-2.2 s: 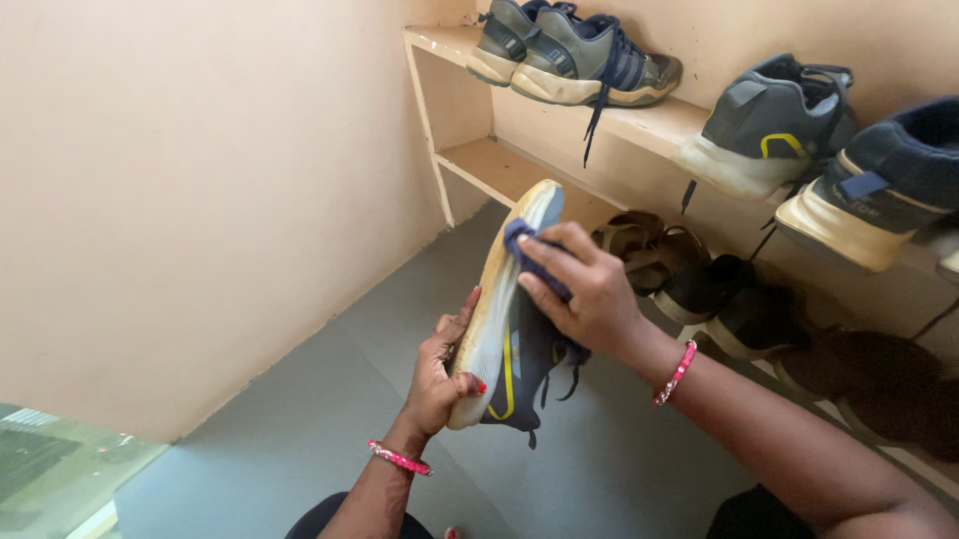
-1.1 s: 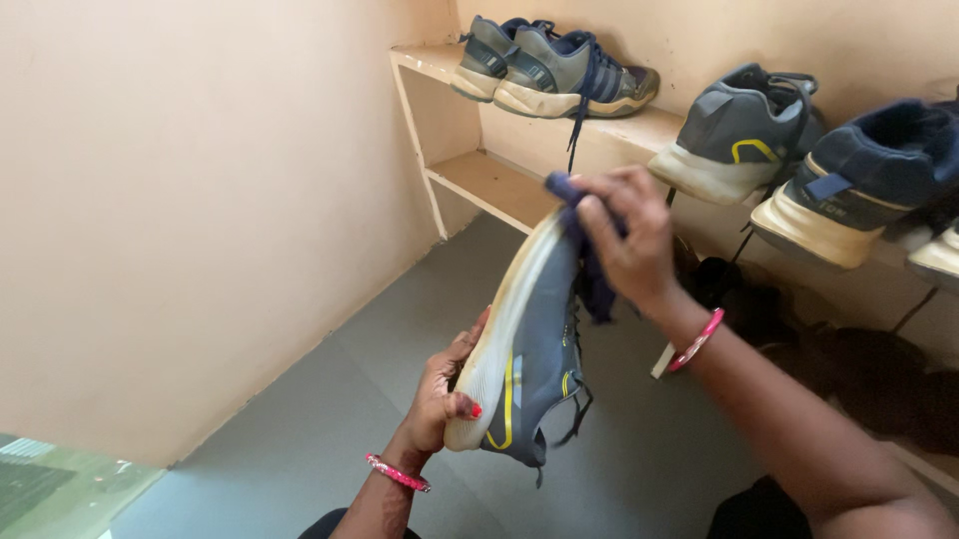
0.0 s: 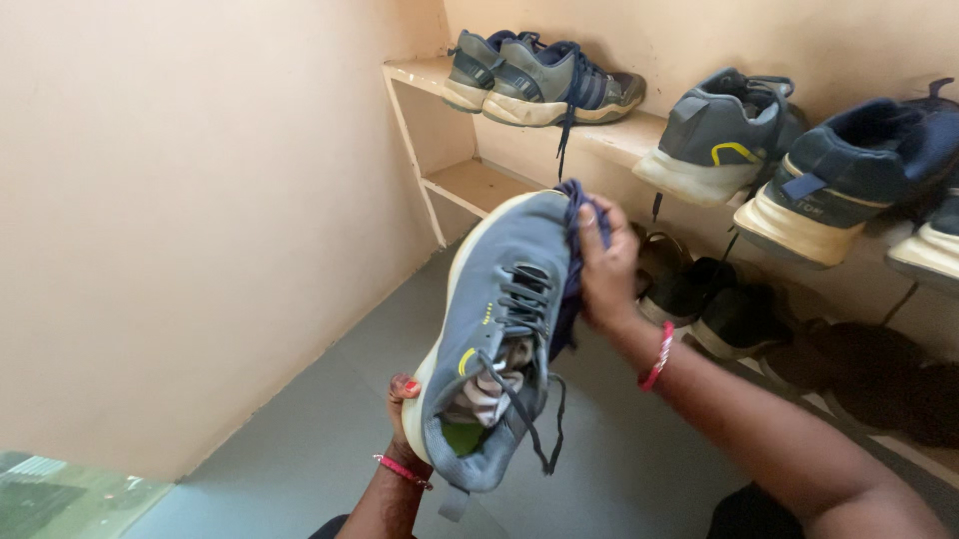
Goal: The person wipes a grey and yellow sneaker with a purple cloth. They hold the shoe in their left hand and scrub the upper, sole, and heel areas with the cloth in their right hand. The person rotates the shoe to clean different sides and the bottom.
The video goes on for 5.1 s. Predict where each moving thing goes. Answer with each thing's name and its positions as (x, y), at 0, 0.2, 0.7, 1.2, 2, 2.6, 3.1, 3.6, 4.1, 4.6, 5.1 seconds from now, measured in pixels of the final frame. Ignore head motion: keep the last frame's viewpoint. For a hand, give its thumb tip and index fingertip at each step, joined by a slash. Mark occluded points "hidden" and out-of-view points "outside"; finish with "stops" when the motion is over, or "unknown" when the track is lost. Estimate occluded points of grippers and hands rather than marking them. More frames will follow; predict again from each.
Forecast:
grey and yellow sneaker: (494, 332) (476, 320) (492, 330) (493, 326) (498, 363) (447, 334) (484, 375) (479, 372) (484, 394) stops
purple cloth: (578, 255) (546, 276) (610, 283) (585, 282) (522, 266) (519, 372) (560, 316) (563, 305) (538, 269) (549, 265) (548, 263)
left hand: (414, 381)/(477, 341) (395, 365)/(457, 331) (399, 360)/(493, 362) (417, 348)/(506, 353) (440, 336)/(503, 340) (400, 320)/(445, 312) (459, 339)/(487, 341) (445, 330)/(480, 326) (454, 345)/(493, 340) (452, 342)/(492, 333) (450, 336)/(492, 324)
right hand: (584, 211)/(576, 202) (545, 263)/(550, 240) (579, 191)/(565, 175) (580, 205)/(576, 185) (518, 283)/(519, 258) (503, 362)/(485, 347) (519, 289)/(505, 226) (534, 338)/(514, 252) (524, 332)/(502, 261) (516, 278)/(563, 269) (518, 294)/(519, 254)

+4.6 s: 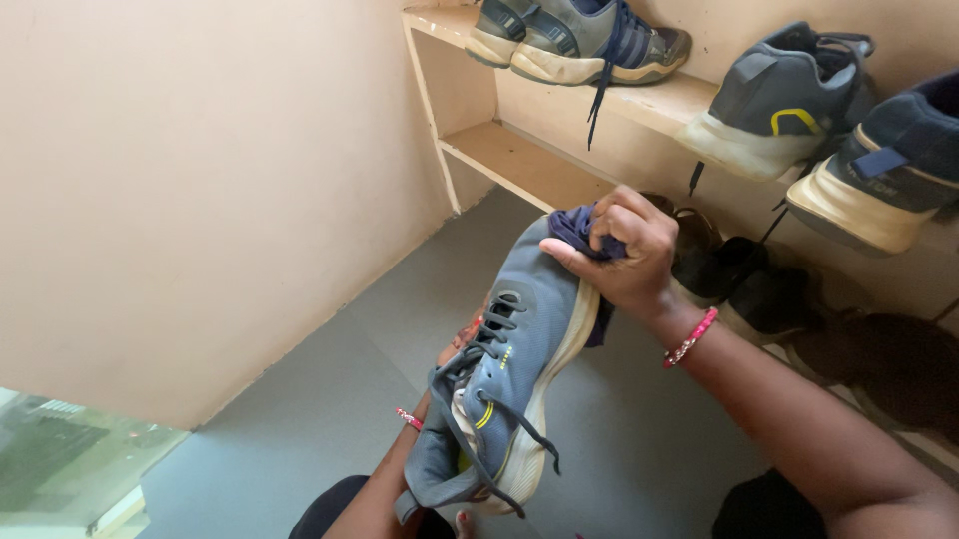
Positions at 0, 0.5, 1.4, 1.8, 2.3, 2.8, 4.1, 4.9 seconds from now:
grey and yellow sneaker: (506, 364) (504, 367) (490, 319) (478, 304) (464, 324) (527, 354) (515, 368) (489, 347)
purple cloth: (584, 237) (585, 234) (535, 222) (527, 306) (514, 326) (532, 266) (522, 256) (544, 302)
left hand: (473, 312)/(514, 306) (471, 306)/(515, 297) (427, 292)/(466, 259) (438, 295)/(425, 258) (440, 277)/(426, 268) (487, 283)/(491, 290) (467, 279)/(496, 273) (444, 272)/(457, 280)
right hand: (548, 248)/(600, 242) (549, 266)/(552, 224) (526, 276)/(524, 230) (499, 346)/(502, 257) (503, 384)/(482, 316) (524, 258)/(508, 234) (521, 284)/(510, 247) (547, 278)/(534, 268)

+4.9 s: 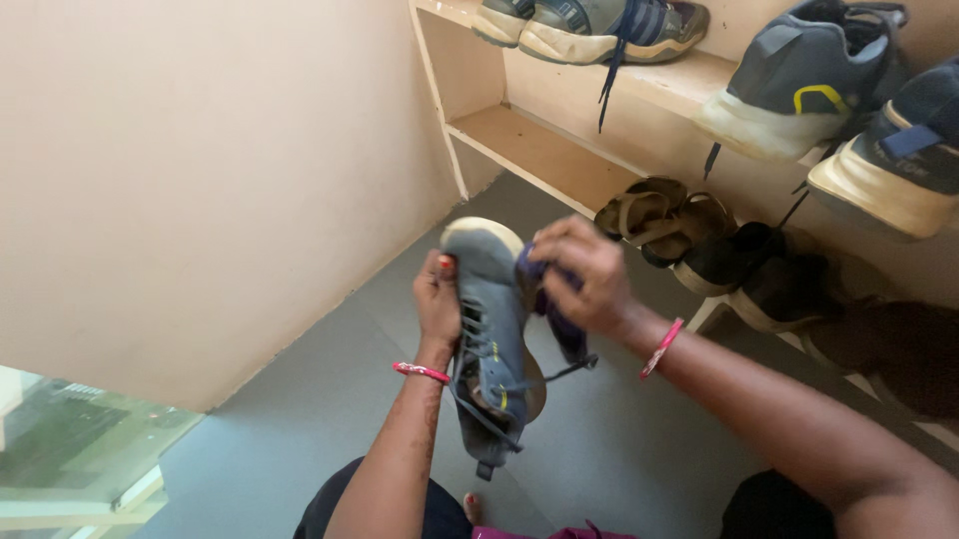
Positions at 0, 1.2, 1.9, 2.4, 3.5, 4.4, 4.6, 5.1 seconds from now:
grey and yellow sneaker: (493, 337) (513, 349) (484, 332) (500, 348) (457, 318) (475, 335) (505, 352) (527, 366)
purple cloth: (548, 292) (526, 245) (511, 273) (536, 259) (475, 279) (559, 307) (524, 215) (531, 253)
left hand: (446, 262)/(461, 270) (459, 268)/(486, 264) (417, 261)/(454, 268) (451, 265)/(479, 265) (372, 264)/(419, 241) (407, 254)/(445, 267) (458, 269)/(485, 270) (484, 278)/(500, 295)
right hand: (551, 267)/(537, 257) (529, 267)/(521, 238) (514, 297)/(507, 272) (545, 239)/(532, 227) (499, 339)/(471, 291) (563, 284)/(541, 273) (545, 237)/(526, 206) (517, 262)/(532, 247)

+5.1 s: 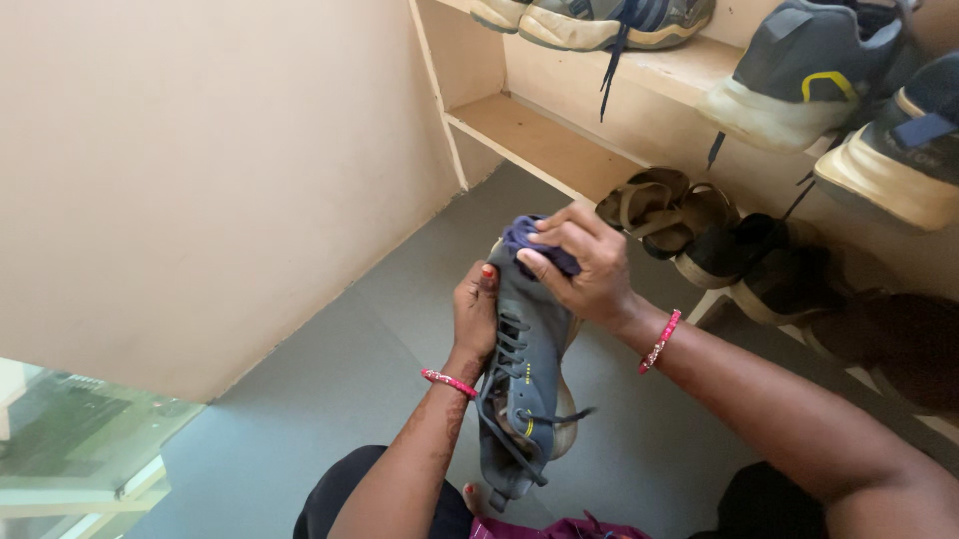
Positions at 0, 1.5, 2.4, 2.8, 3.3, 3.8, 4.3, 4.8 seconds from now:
grey and yellow sneaker: (530, 359) (509, 346) (513, 354) (487, 329) (493, 331) (524, 353) (510, 348) (484, 333)
purple cloth: (535, 246) (547, 254) (516, 249) (504, 260) (579, 324) (547, 256) (515, 252) (478, 258)
left hand: (488, 270)/(503, 289) (471, 252)/(477, 282) (445, 257)/(486, 268) (406, 258)/(455, 248) (454, 247)/(464, 266) (512, 276)/(505, 279) (441, 257)/(481, 257) (398, 265)/(439, 257)
right hand: (521, 254)/(537, 239) (550, 234)/(572, 233) (529, 272)/(534, 254) (521, 309)/(513, 286) (561, 295)/(544, 277) (522, 270)/(536, 245) (515, 277)/(519, 239) (503, 299)/(500, 262)

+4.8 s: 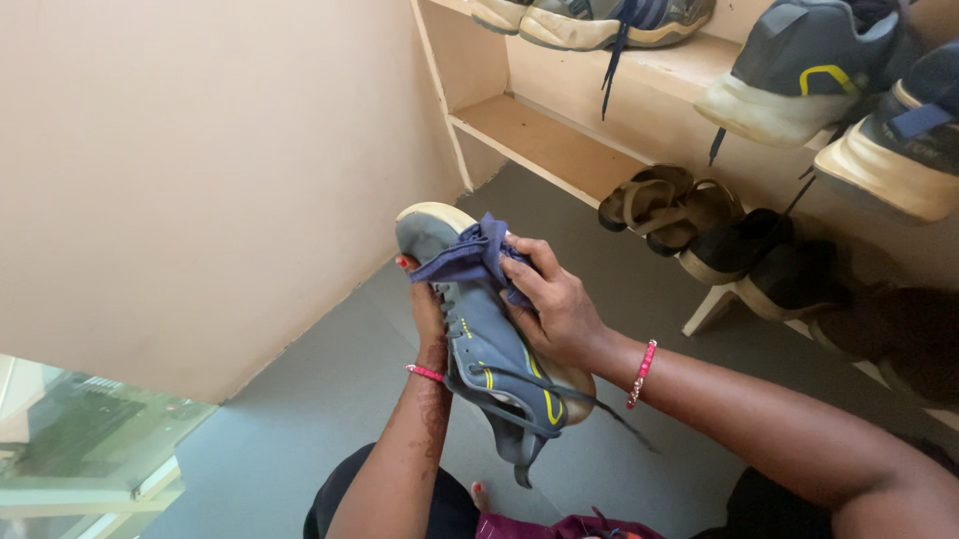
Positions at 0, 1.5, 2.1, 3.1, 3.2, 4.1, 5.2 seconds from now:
grey and yellow sneaker: (489, 332) (508, 351) (438, 309) (482, 255) (505, 245) (535, 253) (487, 272)
purple cloth: (479, 258) (514, 246) (491, 291) (585, 226) (606, 233) (678, 264) (568, 295)
left hand: (401, 266)/(443, 258) (438, 266)/(473, 255) (351, 261)/(400, 236) (407, 260)/(453, 226) (441, 263)/(485, 251) (516, 284)/(519, 270) (513, 306)/(517, 304)
right hand: (505, 298)/(501, 261) (504, 300)/(497, 244) (501, 331)/(477, 304) (540, 322)/(564, 228) (558, 311)/(588, 211) (673, 217)/(682, 189) (579, 314)/(556, 302)

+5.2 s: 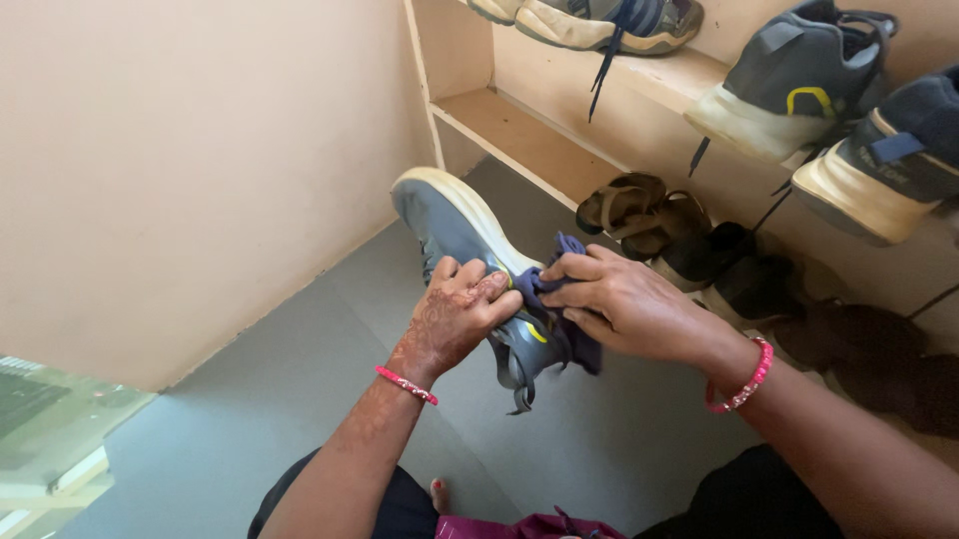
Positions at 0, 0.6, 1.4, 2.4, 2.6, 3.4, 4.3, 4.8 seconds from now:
grey and yellow sneaker: (477, 269) (519, 297) (544, 312) (519, 296) (498, 283) (527, 303) (484, 280) (485, 297)
purple cloth: (560, 299) (573, 306) (583, 299) (593, 314) (607, 335) (582, 299) (528, 273) (550, 251)
left hand: (501, 306)/(505, 305) (527, 330)/(528, 332) (548, 345)/(550, 344) (521, 326)/(528, 322) (503, 309)/(509, 307) (517, 325)/(523, 310) (480, 272)/(469, 241) (432, 261)/(475, 238)
right hand: (570, 320)/(548, 305) (569, 306)/(553, 288) (571, 298)/(556, 285) (581, 303)/(566, 291) (597, 321)/(581, 313) (570, 293)/(554, 277) (548, 315)/(528, 290) (564, 283)/(562, 232)

